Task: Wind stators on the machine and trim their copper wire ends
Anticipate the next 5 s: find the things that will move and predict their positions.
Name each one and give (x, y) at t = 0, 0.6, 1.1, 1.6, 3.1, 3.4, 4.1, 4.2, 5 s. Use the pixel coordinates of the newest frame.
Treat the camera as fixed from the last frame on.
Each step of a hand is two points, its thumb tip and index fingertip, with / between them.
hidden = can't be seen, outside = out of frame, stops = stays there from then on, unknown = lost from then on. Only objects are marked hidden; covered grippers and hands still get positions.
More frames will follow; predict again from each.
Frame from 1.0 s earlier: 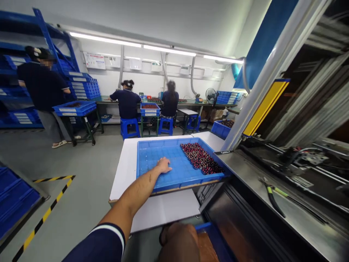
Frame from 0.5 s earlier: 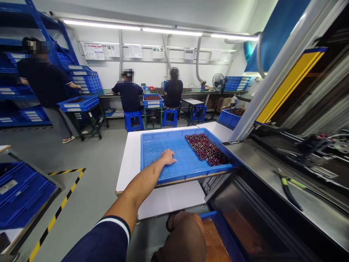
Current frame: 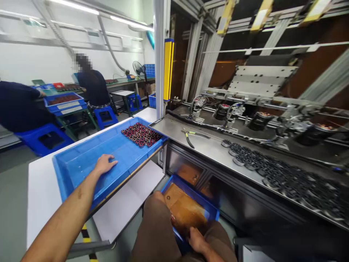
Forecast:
green and black wire cutters: (189, 135) (189, 135) (189, 135) (189, 135) (189, 135) (194, 135) (186, 101) (184, 100) (190, 104)
right hand: (182, 225)/(183, 222) (186, 138)/(188, 130) (188, 141)/(189, 135) (187, 139)/(189, 135) (190, 147)/(193, 136) (197, 142)/(194, 136) (187, 92)/(184, 95) (186, 91)/(182, 94) (191, 96)/(188, 99)

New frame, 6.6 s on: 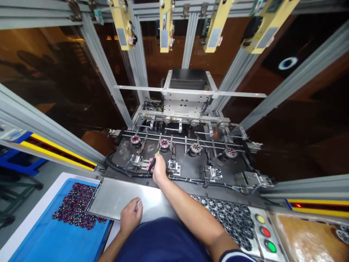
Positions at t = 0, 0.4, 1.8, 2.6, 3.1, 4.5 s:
green and black wire cutters: (155, 157) (156, 157) (193, 167) (195, 162) (237, 177) (237, 168)
right hand: (156, 152)/(153, 153) (155, 152)/(153, 153) (194, 163)/(190, 164) (197, 156)/(192, 160) (239, 178)/(232, 176) (240, 165)/(232, 167)

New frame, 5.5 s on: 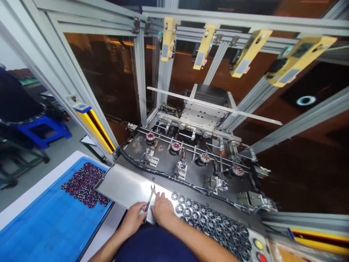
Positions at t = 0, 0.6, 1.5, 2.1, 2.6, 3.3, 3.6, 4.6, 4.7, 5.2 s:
red-wire wound stator: (150, 136) (150, 136) (150, 137) (150, 137) (151, 137) (151, 138) (143, 140) (131, 187) stops
red-wire wound stator: (176, 146) (176, 146) (176, 146) (176, 147) (176, 145) (174, 172) (174, 174) (163, 202) stops
left hand: (150, 210)/(149, 206) (148, 136)/(149, 130) (150, 140)/(152, 136) (150, 140)/(151, 137) (151, 140)/(152, 137) (154, 138)/(155, 135) (142, 147)/(144, 143) (160, 205)/(157, 214) (161, 209)/(158, 215) (148, 211)/(147, 218)
right hand: (152, 207)/(155, 194) (179, 149)/(179, 145) (174, 150)/(172, 146) (174, 150)/(173, 145) (172, 148)/(172, 148) (172, 178)/(172, 173) (172, 181)/(174, 174) (163, 207)/(165, 204) (164, 208)/(166, 206) (163, 210)/(169, 204)

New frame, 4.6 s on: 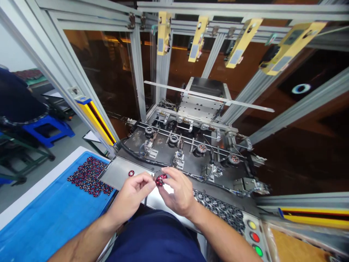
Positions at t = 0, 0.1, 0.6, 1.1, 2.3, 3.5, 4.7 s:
red-wire wound stator: (160, 180) (162, 180) (162, 181) (161, 178) (159, 177) (132, 172) hidden
left hand: (157, 181)/(155, 189) (158, 184)/(155, 190) (147, 188)/(146, 194) (145, 188)/(149, 194) (136, 184)/(137, 191) (125, 181)/(124, 177) (207, 151)/(209, 147)
right hand: (160, 185)/(161, 180) (161, 186)/(162, 181) (160, 188)/(165, 181) (159, 184)/(163, 179) (158, 184)/(159, 178) (131, 178)/(130, 173) (243, 163)/(243, 159)

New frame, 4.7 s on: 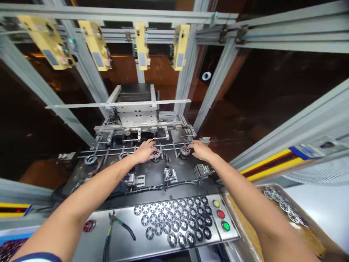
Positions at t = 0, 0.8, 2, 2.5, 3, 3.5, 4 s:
copper-wire wound stator: (155, 154) (157, 154) hidden hidden hidden (69, 244) (71, 238)
copper-wire wound stator: (185, 151) (185, 152) (185, 152) (184, 151) (183, 150) (88, 243) (82, 237)
right hand: (189, 151)/(189, 147) (186, 154)/(185, 151) (182, 154)/(182, 150) unknown

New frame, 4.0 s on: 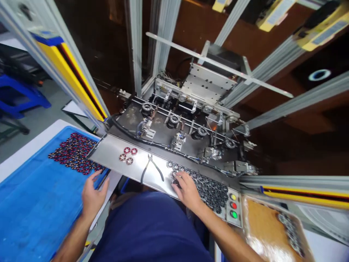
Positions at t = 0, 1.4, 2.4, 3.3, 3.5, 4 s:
dark unwound stator core: (176, 179) (150, 175) (150, 185) (148, 105) stops
left hand: (109, 176)/(102, 169) (147, 180)/(147, 164) (148, 192)/(154, 176) (125, 153)/(121, 146) stops
right hand: (173, 184)/(171, 177) (155, 182)/(155, 171) (156, 187)/(150, 193) (146, 107)/(145, 104) (145, 107)/(145, 106) (148, 108)/(147, 105)

